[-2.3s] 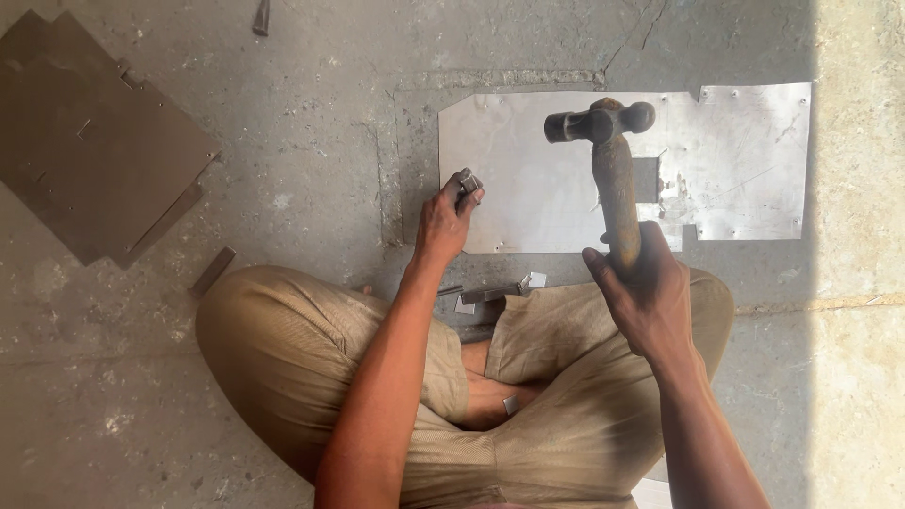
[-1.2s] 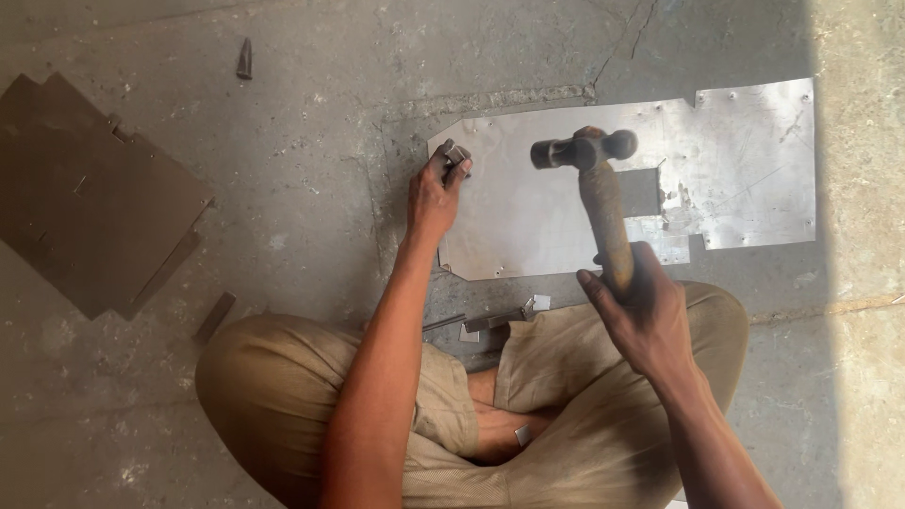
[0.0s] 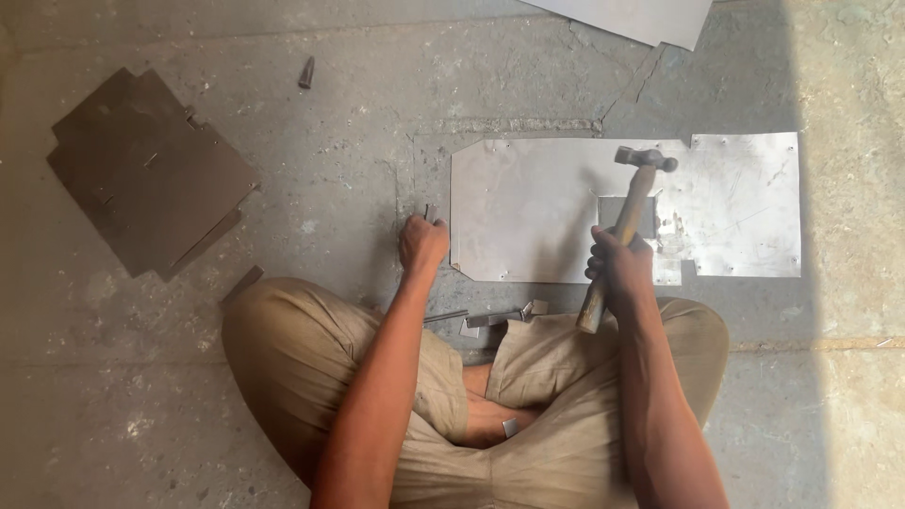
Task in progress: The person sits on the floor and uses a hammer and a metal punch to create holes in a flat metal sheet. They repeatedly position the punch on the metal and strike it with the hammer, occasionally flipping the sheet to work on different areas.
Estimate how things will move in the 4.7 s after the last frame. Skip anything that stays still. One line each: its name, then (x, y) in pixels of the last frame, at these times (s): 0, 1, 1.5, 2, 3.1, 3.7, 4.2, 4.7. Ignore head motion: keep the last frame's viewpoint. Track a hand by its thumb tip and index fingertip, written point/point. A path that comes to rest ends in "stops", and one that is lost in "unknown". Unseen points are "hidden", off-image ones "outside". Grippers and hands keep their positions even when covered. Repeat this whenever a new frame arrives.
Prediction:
ball-peen hammer with wooden handle: (625, 226) (623, 211) (617, 190) (578, 173) (608, 260) (608, 251) (613, 228) (642, 205)
metal sheet with square cutout: (622, 208) (386, 198) (378, 189) (378, 189) (378, 189) (378, 189) (378, 189) (361, 206)
thick pointed metal punch: (428, 215) (370, 126) (523, 146) (523, 140) (523, 211) (524, 223) (500, 268) (478, 307)
left hand: (438, 217)/(426, 226) (386, 131)/(380, 146) (527, 162)/(520, 151) (525, 155)/(514, 145) (531, 225)/(523, 218) (533, 233)/(520, 224) (498, 288)/(485, 278) (380, 246)/(385, 271)
right hand: (593, 231)/(601, 238) (593, 223)/(604, 233) (587, 220)/(603, 223) (579, 215)/(597, 207) (596, 296)/(621, 265) (602, 294)/(622, 273) (595, 226)/(601, 238) (613, 221)/(620, 212)

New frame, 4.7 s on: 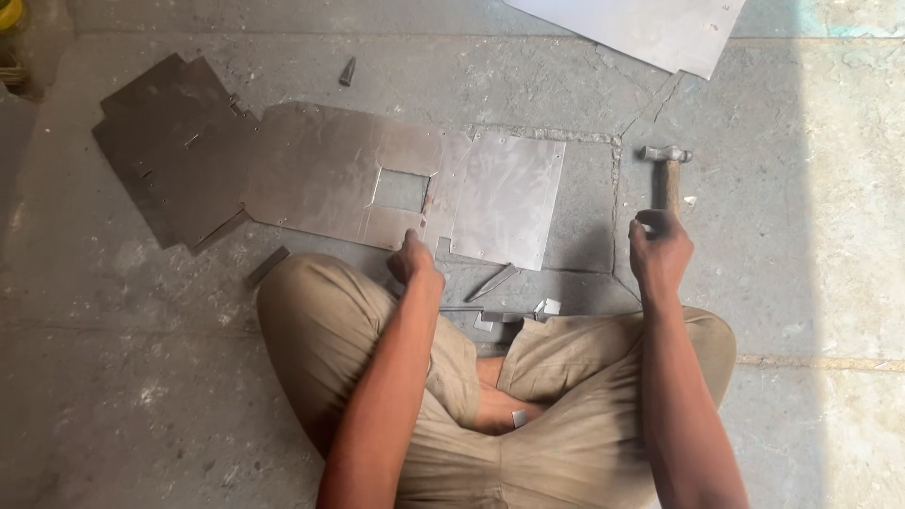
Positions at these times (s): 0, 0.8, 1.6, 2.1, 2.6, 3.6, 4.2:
ball-peen hammer with wooden handle: (669, 209) (692, 214) (684, 203) (691, 205) (671, 181) (629, 256) (618, 251)
metal sheet with square cutout: (400, 187) (231, 91) (237, 148) stops
plain metal sheet with notched tab: (643, 25) (643, 25) (643, 25) outside (508, 62) (445, 132) (445, 132)
left hand: (411, 229)/(411, 255) (174, 117)/(184, 143) (545, 74)/(545, 80) (586, 22)/(573, 39) (458, 131)/(455, 135) (498, 193)/(511, 183) (499, 197)/(515, 182)
right hand: (640, 223)/(647, 216) (654, 225)/(657, 227) (668, 205)/(684, 201) (661, 206)/(688, 191) (663, 202)/(685, 181) (614, 261)/(628, 248) (607, 257)/(622, 248)

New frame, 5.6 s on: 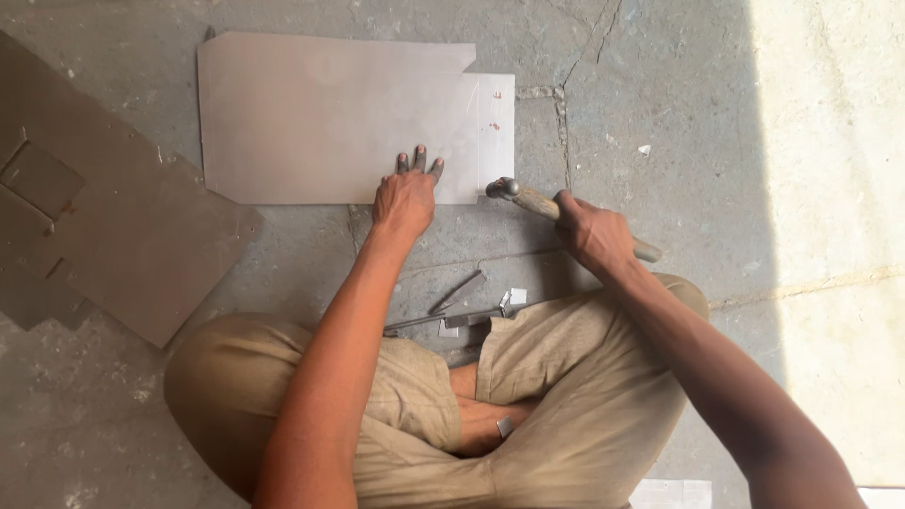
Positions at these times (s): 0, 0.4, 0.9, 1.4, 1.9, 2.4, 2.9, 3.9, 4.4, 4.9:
ball-peen hammer with wooden handle: (563, 215) (576, 216) (560, 219) (586, 194) (577, 195) (564, 202) (586, 185) (551, 222) (620, 220) (650, 242)
plain metal sheet with notched tab: (351, 122) (351, 122) (360, 125) (381, 198) (378, 192) (378, 192) (373, 172) (365, 140) (365, 149) (375, 153)
left hand: (414, 187)/(440, 159) (414, 189)/(438, 160) (422, 206)/(443, 170) (465, 239)/(460, 183) (468, 254)/(459, 185) (465, 253)/(457, 181) (461, 222)/(445, 145) (467, 168)/(437, 88) (267, 160)/(247, 158) (269, 168)/(238, 161)
right hand: (566, 213)/(565, 205) (574, 216)/(577, 207) (554, 218)/(555, 207) (562, 198)/(574, 168) (552, 200)/(562, 170) (541, 206)/(548, 170) (561, 192)/(575, 161) (537, 228)/(537, 202) (597, 230)/(613, 211) (515, 290)/(516, 270)

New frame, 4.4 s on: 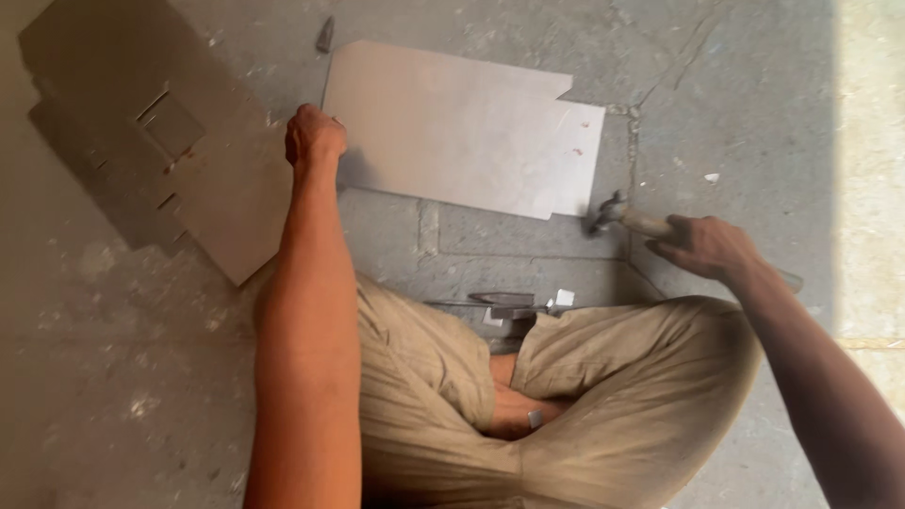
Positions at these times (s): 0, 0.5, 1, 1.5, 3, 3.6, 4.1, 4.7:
ball-peen hammer with wooden handle: (682, 238) (714, 255) stops
plain metal sheet with notched tab: (457, 133) (467, 136) (566, 140) (602, 126) (602, 126) (578, 121) (555, 120) (563, 135)
small metal nut: hidden hidden hidden hidden (572, 258) (510, 193) (483, 191) (483, 191)
left hand: (356, 140)/(339, 136) (355, 148)/(329, 138) (423, 151)/(413, 142) (416, 301)/(414, 292) (450, 250)/(431, 241) (423, 164)/(408, 166) (439, 158)/(432, 163) (437, 168)/(430, 168)
right hand: (652, 251)/(670, 237) (563, 294)/(567, 277) (499, 322)/(483, 304) (508, 253)/(508, 244) (535, 260)/(536, 249) (498, 219)/(490, 190) (529, 210)/(530, 199) (690, 265)/(712, 256)

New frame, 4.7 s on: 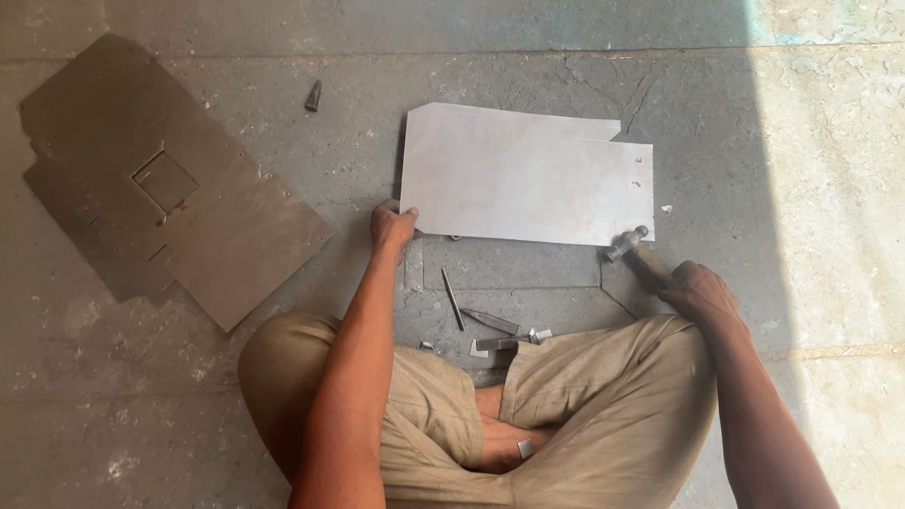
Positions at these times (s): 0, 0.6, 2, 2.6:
ball-peen hammer with wooden handle: (670, 283) (761, 192) (578, 207) (532, 316)
plain metal sheet with notched tab: (523, 175) (528, 166) (528, 166) (507, 152)
thin metal rod punch: (452, 298) (456, 299) (456, 210) (426, 163)
left hand: (415, 213)/(408, 213) (456, 273)/(457, 275) (468, 212)/(460, 209) (430, 171)/(424, 170)
right hand: (658, 292)/(677, 283) (704, 224)/(723, 215) (568, 253)/(588, 245) (580, 239)/(569, 247)

